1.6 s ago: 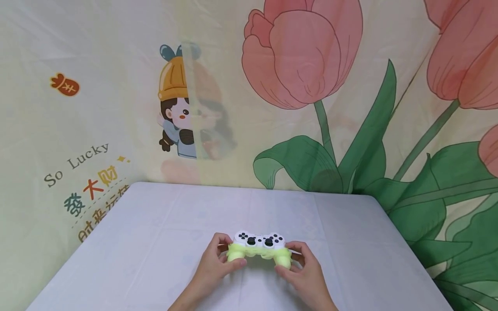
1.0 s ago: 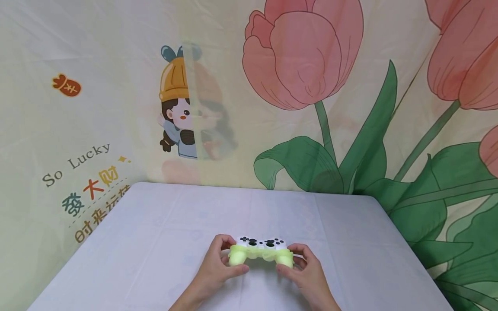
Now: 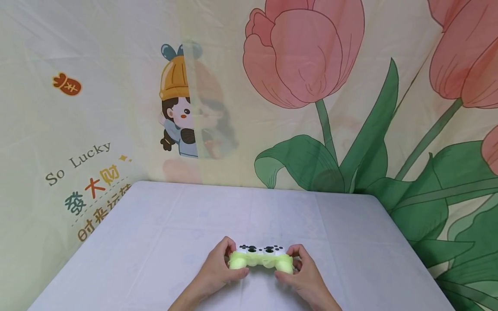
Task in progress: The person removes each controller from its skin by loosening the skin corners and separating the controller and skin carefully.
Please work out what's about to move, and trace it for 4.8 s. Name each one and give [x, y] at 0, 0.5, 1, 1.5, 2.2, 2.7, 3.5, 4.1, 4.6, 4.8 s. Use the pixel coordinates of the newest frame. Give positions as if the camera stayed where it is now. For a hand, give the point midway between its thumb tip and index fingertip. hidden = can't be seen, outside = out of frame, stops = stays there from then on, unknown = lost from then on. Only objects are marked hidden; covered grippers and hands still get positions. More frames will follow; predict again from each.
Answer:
white game controller: [261, 251] [262, 253] [261, 252] [261, 252] [260, 249] [260, 243] stops
light green silicone controller skin: [261, 260] [262, 263] [261, 262] [261, 262] [260, 261] [260, 254] stops
left hand: [240, 265] [240, 269] [240, 266] [240, 267] [239, 265] [240, 257] stops
right hand: [280, 266] [280, 272] [280, 272] [281, 272] [279, 270] [278, 260] [280, 256] [279, 256] [279, 261] [280, 261]

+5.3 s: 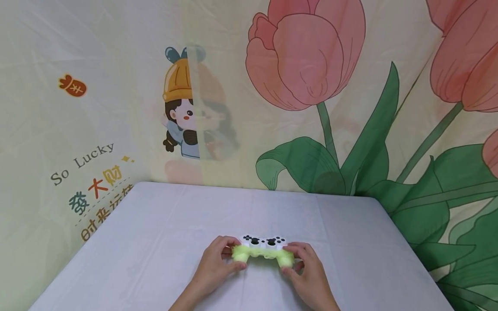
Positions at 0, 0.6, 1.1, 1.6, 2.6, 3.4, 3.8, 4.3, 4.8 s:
light green silicone controller skin: [263, 253] [263, 250] [263, 250] [263, 249] [263, 255] [263, 261] stops

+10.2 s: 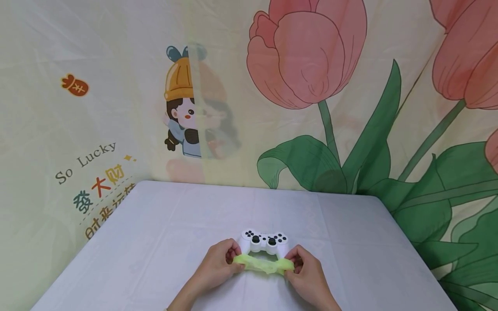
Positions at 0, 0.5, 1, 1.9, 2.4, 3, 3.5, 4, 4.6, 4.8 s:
light green silicone controller skin: [263, 265] [264, 267] [264, 267] [264, 261] [263, 258] [264, 255] [265, 254] [265, 255] [263, 261] [262, 258]
left hand: [240, 264] [241, 265] [244, 266] [248, 261] [244, 253] [240, 255] [241, 252] [241, 256] [246, 256] [246, 255]
right hand: [284, 269] [283, 267] [282, 266] [279, 260] [284, 262] [285, 259] [287, 257] [287, 261] [277, 260] [278, 258]

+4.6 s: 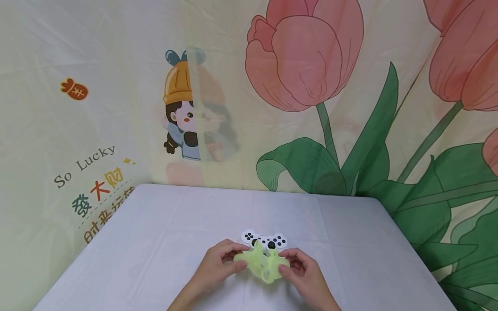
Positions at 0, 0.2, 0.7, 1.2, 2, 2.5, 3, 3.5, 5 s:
light green silicone controller skin: [262, 263] [261, 261] [261, 257] [261, 257] [261, 257] [260, 254] stops
left hand: [246, 259] [246, 257] [243, 253] [242, 251] [243, 250] [242, 249] [240, 247] [239, 245] [239, 243]
right hand: [277, 263] [277, 261] [278, 260] [278, 262] [279, 261] [281, 262] [283, 259] [281, 254] [280, 253]

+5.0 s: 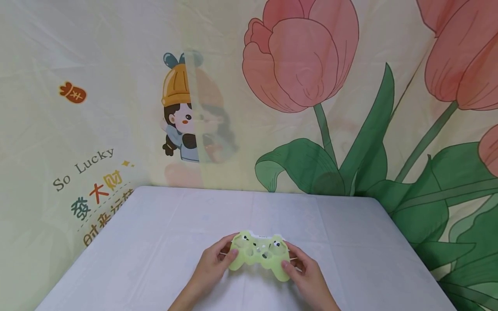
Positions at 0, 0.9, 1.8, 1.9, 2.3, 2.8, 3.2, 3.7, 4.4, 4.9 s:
white game controller: [262, 242] [262, 242] [262, 242] [262, 242] [262, 242] [262, 242] [262, 242] [262, 242] [263, 244] [271, 236]
light green silicone controller skin: [260, 253] [278, 250] [346, 261] [347, 262] [343, 265] stops
left hand: [238, 244] [256, 243] [321, 254] [321, 254] [319, 258] [309, 249] [272, 226] [245, 228] [247, 244] [255, 238]
right hand: [279, 253] [301, 249] [368, 259] [368, 260] [363, 266] [360, 257] [335, 244] [293, 237] [274, 248] [283, 241]

